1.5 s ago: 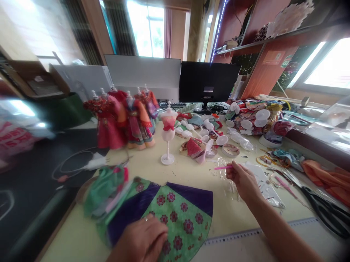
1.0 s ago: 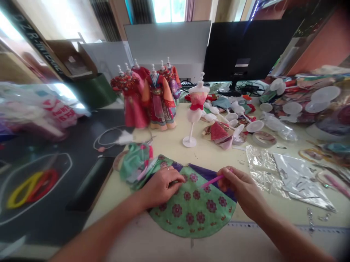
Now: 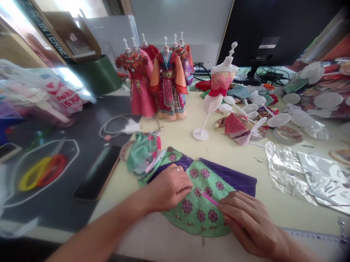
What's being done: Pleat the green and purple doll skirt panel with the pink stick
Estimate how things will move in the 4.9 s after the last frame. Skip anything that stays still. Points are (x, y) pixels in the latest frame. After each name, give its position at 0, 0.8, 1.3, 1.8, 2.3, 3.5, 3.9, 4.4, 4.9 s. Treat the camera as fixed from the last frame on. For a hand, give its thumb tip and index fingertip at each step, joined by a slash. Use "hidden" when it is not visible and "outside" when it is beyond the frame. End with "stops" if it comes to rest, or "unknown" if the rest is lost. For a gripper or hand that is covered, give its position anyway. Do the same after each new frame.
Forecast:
thin pink stick tool: (218, 205) (221, 189) (219, 188) (221, 186) (222, 186) (223, 184) (225, 188) (226, 197) (225, 196)
left hand: (191, 188)/(191, 192) (192, 190)/(193, 193) (192, 191)/(192, 194) (192, 190)/(192, 194) (192, 190)/(193, 194) (199, 192)/(199, 196) (198, 190)/(195, 197) (195, 187)/(197, 193) (195, 187)/(198, 193)
right hand: (228, 215)/(216, 211) (226, 184)/(222, 191) (223, 180)/(219, 189) (225, 178)/(222, 188) (225, 178)/(222, 188) (228, 176)/(224, 185) (231, 184)/(226, 190) (234, 200)/(226, 199) (234, 199)/(225, 198)

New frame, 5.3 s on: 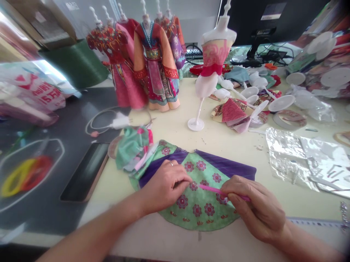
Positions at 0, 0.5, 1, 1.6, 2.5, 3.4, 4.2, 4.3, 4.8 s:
thin pink stick tool: (223, 192) (219, 190) (219, 189) (218, 190) (305, 139) (288, 139) (246, 197) (240, 206) (229, 210)
left hand: (189, 180)/(191, 186) (190, 183)/(191, 187) (188, 184)/(195, 186) (187, 190)/(193, 188) (192, 194)/(201, 188) (191, 190)/(202, 187) (195, 222)/(199, 222) (196, 237)/(201, 238) (193, 252)/(198, 251)
right hand: (231, 194)/(223, 196) (224, 189)/(220, 194) (224, 189)/(219, 194) (224, 189)/(219, 194) (318, 139)/(304, 141) (294, 137)/(288, 140) (264, 182)/(257, 193) (250, 192)/(244, 204) (238, 201)/(232, 211)

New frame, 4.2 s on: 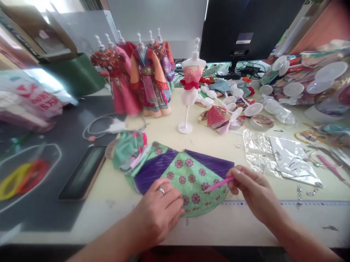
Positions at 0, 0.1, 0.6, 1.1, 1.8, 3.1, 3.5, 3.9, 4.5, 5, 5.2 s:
thin pink stick tool: (221, 183) (217, 190) (210, 196) (207, 196) (208, 194) (207, 195) (207, 194) (208, 207) (210, 215) (206, 213) (207, 213)
left hand: (181, 206)/(185, 207) (183, 219)/(187, 220) (179, 230)/(184, 230) (185, 227)/(188, 225) (185, 226)/(188, 223) (185, 225)/(188, 220) (185, 225)/(188, 216) (187, 223)/(189, 212) (184, 223)/(187, 215) stops
right hand: (233, 169)/(230, 179) (224, 178)/(221, 189) (216, 187)/(213, 197) (211, 187)/(209, 197) (212, 186)/(209, 195) (210, 186)/(208, 195) (211, 186)/(209, 196) (214, 205)/(208, 209) (216, 216)/(208, 217) (211, 215)/(204, 216) (211, 214)/(205, 215)

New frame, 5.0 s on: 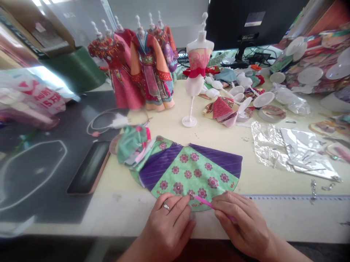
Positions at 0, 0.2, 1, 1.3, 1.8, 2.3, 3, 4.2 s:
thin pink stick tool: (214, 207) (216, 207) (216, 217) (224, 207) (300, 144) (272, 131) (271, 129) (221, 224)
left hand: (191, 216)/(196, 209) (191, 216)/(195, 209) (193, 219)/(196, 206) (188, 221)/(193, 208) (191, 220)/(196, 206) (192, 218)/(194, 201) (191, 217)/(192, 203) (192, 223)/(196, 223)
right hand: (219, 210)/(213, 210) (219, 209)/(214, 210) (228, 225)/(216, 225) (238, 221)/(223, 212) (307, 149)/(296, 145) (272, 129)/(267, 130) (276, 128)/(269, 128) (236, 235)/(222, 229)

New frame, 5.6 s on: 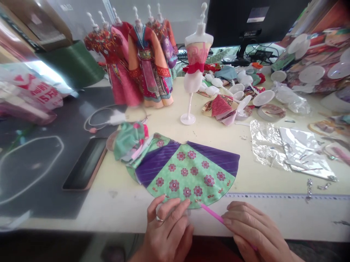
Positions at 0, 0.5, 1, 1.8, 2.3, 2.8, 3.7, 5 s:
thin pink stick tool: (223, 221) (284, 135) (262, 139) (258, 142) (230, 193) (224, 198) (225, 200) (229, 202)
left hand: (187, 221)/(190, 222) (189, 220)/(193, 217) (186, 216)/(191, 214) (184, 215)/(190, 213) (197, 223)/(201, 224) (196, 220)/(200, 220) (197, 222)/(200, 218) (199, 222)/(201, 218)
right hand: (238, 229)/(225, 225) (289, 137)/(280, 137) (266, 138)/(262, 140) (278, 136)/(265, 142) (239, 184)/(231, 191) (231, 193)/(225, 198) (232, 194)/(227, 201) (237, 202)/(230, 203)

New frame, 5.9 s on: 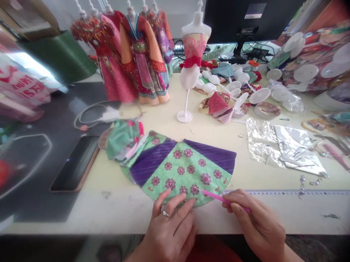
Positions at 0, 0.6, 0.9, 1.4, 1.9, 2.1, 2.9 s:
thin pink stick tool: (225, 201) (217, 210) (222, 207) (222, 207) (222, 209) (222, 210) (225, 213)
left hand: (193, 222)/(197, 216) (193, 215)/(198, 208) (192, 214)/(197, 208) (193, 214)/(197, 207) (193, 214)/(198, 207) (194, 214)/(198, 207) (200, 213)/(201, 193)
right hand: (233, 204)/(224, 202) (233, 220)/(220, 217) (236, 217)/(223, 213) (236, 216)/(221, 212) (236, 219)/(222, 216) (237, 220)/(223, 218) (237, 220)/(227, 218)

